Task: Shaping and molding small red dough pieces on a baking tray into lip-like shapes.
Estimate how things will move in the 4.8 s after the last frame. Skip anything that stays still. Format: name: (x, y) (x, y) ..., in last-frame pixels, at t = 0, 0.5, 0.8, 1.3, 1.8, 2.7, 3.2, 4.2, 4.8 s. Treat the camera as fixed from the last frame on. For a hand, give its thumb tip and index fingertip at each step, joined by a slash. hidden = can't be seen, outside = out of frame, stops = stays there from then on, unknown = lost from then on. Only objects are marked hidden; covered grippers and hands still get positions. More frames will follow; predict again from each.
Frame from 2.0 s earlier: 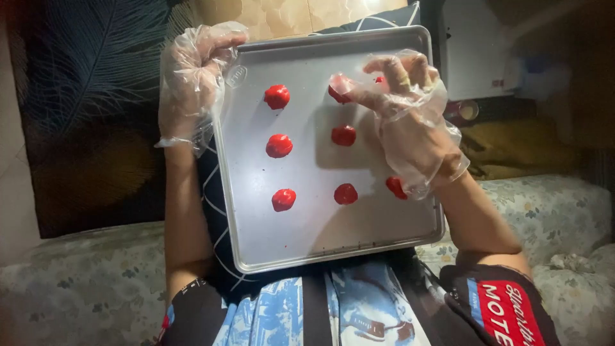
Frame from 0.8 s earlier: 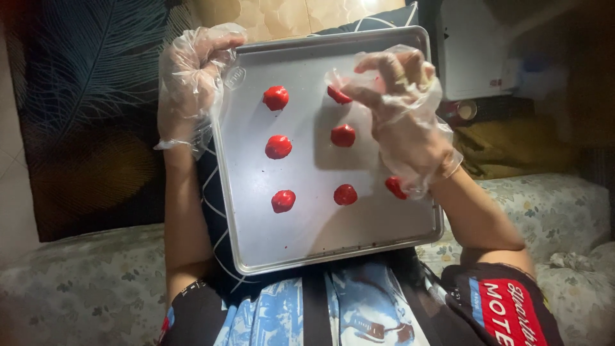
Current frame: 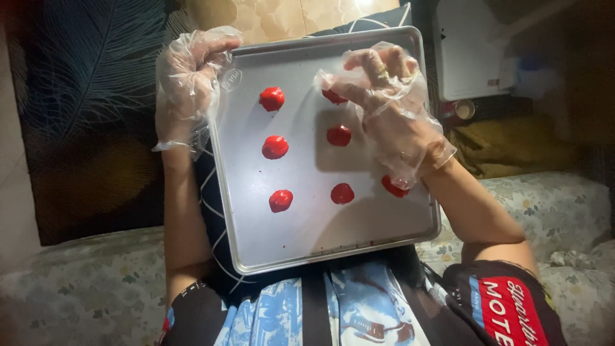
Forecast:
right hand: (361, 99)/(322, 86) (350, 99)/(322, 90) (408, 184)/(346, 100) (387, 136)/(341, 97) (327, 97)/(335, 78) (344, 67)/(327, 63) (378, 89)/(334, 84) (351, 91)/(340, 84) (335, 99)/(332, 89)

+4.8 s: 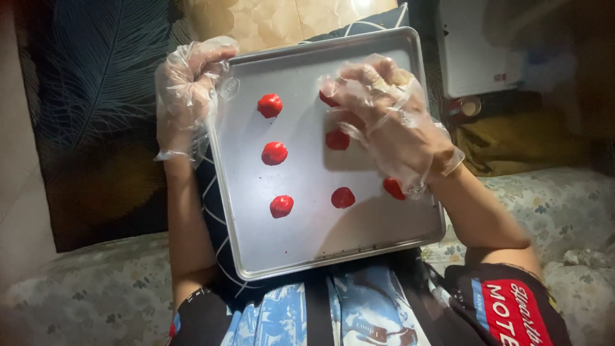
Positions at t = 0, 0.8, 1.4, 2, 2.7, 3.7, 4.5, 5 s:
right hand: (330, 106)/(326, 95) (330, 112)/(325, 88) (341, 119)/(336, 97) (340, 106)/(335, 87) (329, 101)/(323, 89) (335, 87)/(332, 88) (360, 93)/(328, 82) (342, 97)/(325, 93)

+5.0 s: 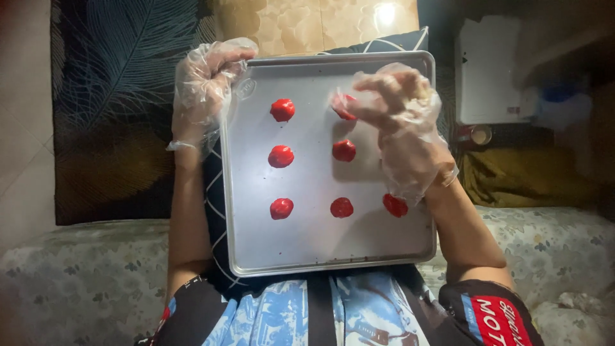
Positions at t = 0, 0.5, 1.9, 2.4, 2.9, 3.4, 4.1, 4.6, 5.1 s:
right hand: (354, 110)/(338, 104) (339, 114)/(345, 77) (341, 99)/(351, 111) (340, 95)/(335, 92) (395, 106)/(388, 90) (386, 169)/(336, 90) (362, 114)/(337, 87) (381, 120)/(346, 100) (406, 155)/(352, 108)

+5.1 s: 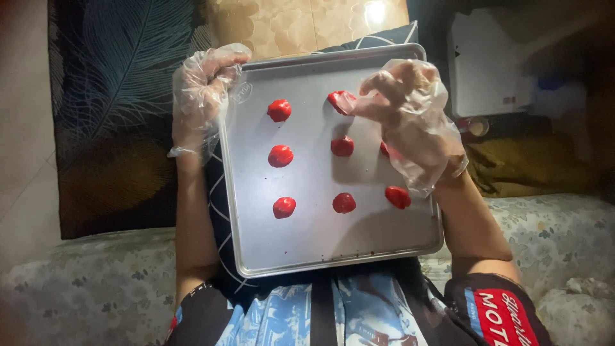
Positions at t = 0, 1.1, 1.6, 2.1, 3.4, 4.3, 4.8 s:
right hand: (399, 146)/(344, 103) (355, 76)/(354, 83) (343, 109)/(326, 82) (346, 112)/(337, 93) (355, 122)/(357, 120) (346, 121)/(347, 113) (345, 122)/(335, 97)

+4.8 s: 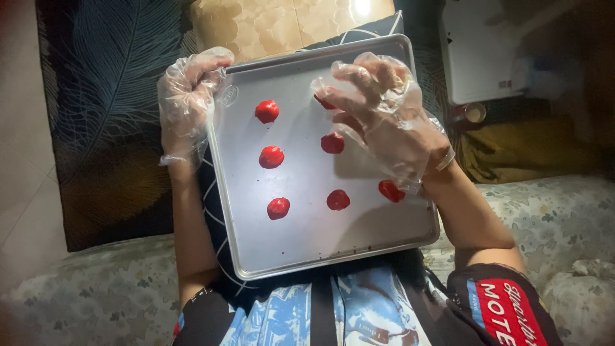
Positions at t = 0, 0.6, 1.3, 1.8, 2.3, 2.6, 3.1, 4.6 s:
right hand: (332, 118)/(319, 93) (323, 116)/(318, 91) (319, 127)/(316, 72) (322, 127)/(317, 80) (343, 112)/(327, 122) (342, 138)/(339, 135) (345, 153)/(325, 132) (365, 154)/(320, 135)

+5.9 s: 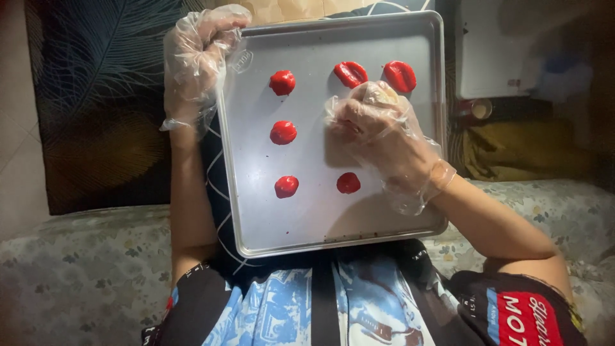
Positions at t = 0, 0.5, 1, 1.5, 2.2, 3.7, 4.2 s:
right hand: (345, 122)/(346, 128) (358, 121)/(360, 121) (386, 143)/(389, 124) (386, 140)/(363, 118) (356, 122)/(352, 109) (389, 129)/(374, 122) (399, 123)/(374, 111)

